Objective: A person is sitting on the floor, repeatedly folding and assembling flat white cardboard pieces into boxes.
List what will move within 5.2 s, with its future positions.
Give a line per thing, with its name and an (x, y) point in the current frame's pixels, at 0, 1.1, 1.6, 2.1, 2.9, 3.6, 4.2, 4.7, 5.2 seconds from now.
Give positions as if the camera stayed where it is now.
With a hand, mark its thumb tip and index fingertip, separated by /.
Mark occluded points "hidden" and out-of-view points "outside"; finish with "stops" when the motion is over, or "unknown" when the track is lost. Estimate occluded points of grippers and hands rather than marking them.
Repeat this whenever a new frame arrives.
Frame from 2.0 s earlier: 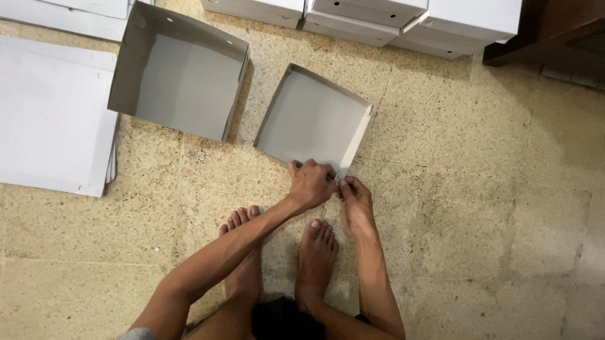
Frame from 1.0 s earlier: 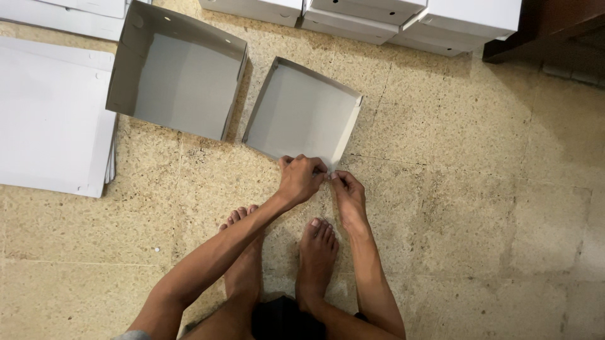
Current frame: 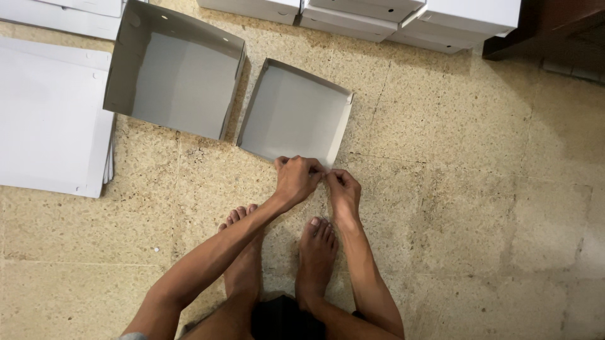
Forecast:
shallow white cardboard box lid: (296, 113) (286, 111) (314, 117) (345, 150) (344, 148) (342, 148) stops
left hand: (318, 176)/(321, 175) (309, 168)/(309, 171) (310, 179)/(308, 179) (299, 181)/(298, 181) (299, 178)/(297, 180) (294, 184)/(294, 171) (294, 174)/(293, 167) (294, 173)/(293, 165) (295, 181)/(294, 179)
right hand: (325, 174)/(322, 172) (317, 176)/(313, 169) (325, 187)/(327, 169) (302, 179)/(300, 180) (329, 170)/(329, 173) (353, 202)/(365, 188) (356, 196)/(369, 182) (357, 197)/(371, 181) (359, 202)/(358, 195)

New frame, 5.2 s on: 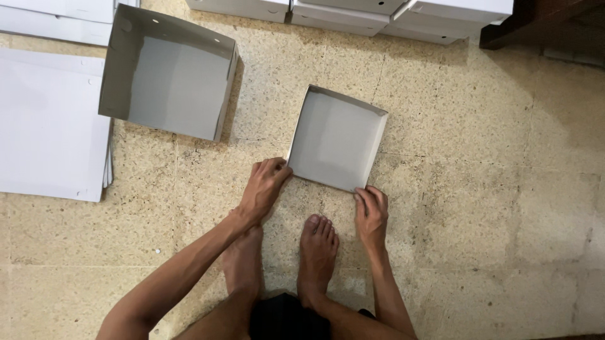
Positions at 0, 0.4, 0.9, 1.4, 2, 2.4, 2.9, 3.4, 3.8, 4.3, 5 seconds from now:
shallow white cardboard box lid: (337, 139) (336, 137) (334, 137) (323, 155) (312, 169) (312, 170) (310, 172) (310, 173) (311, 173) (310, 168) (310, 163)
left hand: (291, 178)/(290, 176) (285, 175)/(288, 175) (282, 176)/(285, 176) (285, 187)/(274, 161) (285, 121)/(294, 115) (282, 120)/(294, 116) (280, 124)/(293, 123) (280, 124)/(290, 126) (280, 126)/(289, 127) (276, 142)/(263, 119) (262, 205)/(261, 188)
right hand: (357, 197)/(356, 189) (358, 192)/(356, 189) (356, 193)/(353, 190) (341, 203)/(355, 187) (359, 142)/(361, 133) (362, 141)/(357, 135) (360, 141)/(354, 136) (360, 144)/(354, 139) (361, 144)/(354, 140) (359, 165)/(379, 151) (315, 230)/(318, 222)

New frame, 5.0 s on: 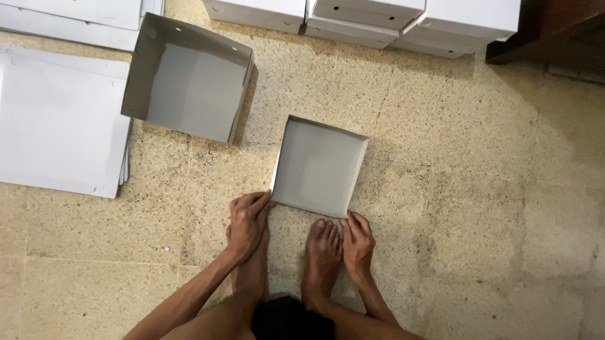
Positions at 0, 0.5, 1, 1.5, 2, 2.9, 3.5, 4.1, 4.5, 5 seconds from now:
shallow white cardboard box lid: (319, 167) (319, 163) (318, 161) (328, 151) (363, 120) (353, 136) (364, 150) (279, 134) (280, 137) (285, 139)
deep cardboard box base: (190, 80) (190, 80) (190, 80) (190, 80) (190, 80) (195, 85) (277, 138) hidden hidden hidden
left hand: (271, 206)/(270, 190) (271, 201)/(271, 188) (274, 200)/(266, 184) (281, 177)/(262, 154) (315, 157)/(308, 130) (249, 150)/(245, 126) (293, 158)/(302, 149) (232, 148)/(223, 139) (236, 148)/(227, 134) (251, 155)/(232, 130)
right hand: (321, 232)/(324, 225) (320, 233)/(323, 223) (342, 217)/(353, 205) (353, 202)/(358, 194) (297, 194)/(316, 174) (394, 164)/(395, 145) (401, 168)/(404, 150) (317, 142)/(333, 128) (319, 146)/(330, 133) (323, 150)/(329, 144)

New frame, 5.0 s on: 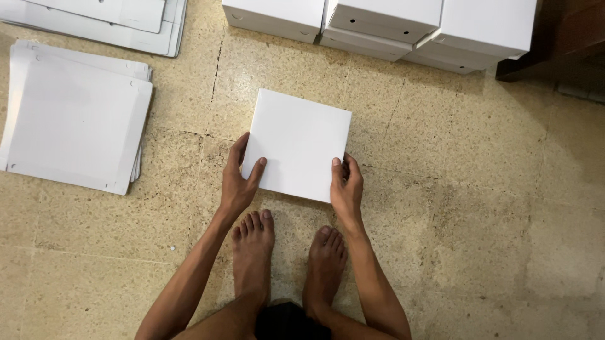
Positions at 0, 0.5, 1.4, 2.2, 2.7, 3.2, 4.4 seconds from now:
shallow white cardboard box lid: (297, 145) (298, 150) (301, 171) outside outside outside outside
deep cardboard box base: hidden hidden hidden outside (266, 0) (273, 8) (273, 8)
flat cardboard box blank with holes: (95, 10) (95, 10) (95, 10) (95, 10) (95, 10) (95, 10) outside
left hand: (264, 160)/(247, 134) (272, 164)/(248, 136) (276, 137)/(266, 136) outside unknown
right hand: (335, 158)/(340, 153) (331, 173)/(336, 162) (346, 139)/(354, 141) (336, 146)/(354, 127) (335, 141)/(352, 124) (72, 235)/(81, 238) outside/(18, 218)

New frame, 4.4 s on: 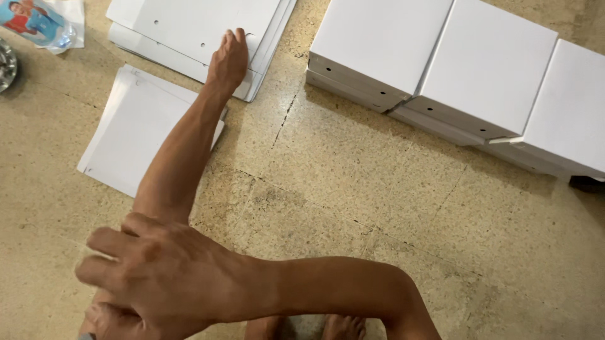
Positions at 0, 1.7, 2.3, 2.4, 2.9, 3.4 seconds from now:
flat cardboard box blank with holes: (194, 24) (195, 58) (298, 278) (308, 273) (317, 254) (315, 245)
left hand: (239, 46)/(241, 35) (52, 9)/outside (394, 139)/(404, 138) (390, 163)/(402, 162) (372, 242)/(376, 248) (374, 222)/(379, 196)
right hand: (91, 319)/(106, 285) (272, 179)/(330, 144) (395, 248)/(387, 237) (390, 257)/(383, 246) (394, 244)/(391, 240) (390, 229)/(388, 231)

